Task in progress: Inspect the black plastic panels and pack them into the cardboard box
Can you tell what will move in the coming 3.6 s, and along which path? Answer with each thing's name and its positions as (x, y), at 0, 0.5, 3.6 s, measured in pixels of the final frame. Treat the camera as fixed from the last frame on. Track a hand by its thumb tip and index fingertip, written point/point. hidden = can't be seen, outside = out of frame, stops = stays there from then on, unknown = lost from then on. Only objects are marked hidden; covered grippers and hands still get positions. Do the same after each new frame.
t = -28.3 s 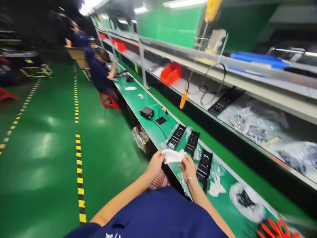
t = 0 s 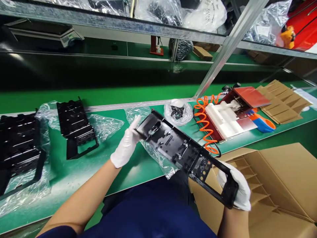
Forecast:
long black plastic panel: (184, 155) (179, 161) (169, 154)
left hand: (126, 127)/(140, 117) (110, 142)/(123, 128) (120, 139)/(127, 129)
right hand: (231, 171)/(222, 164) (227, 165)/(221, 159) (234, 162)/(217, 157)

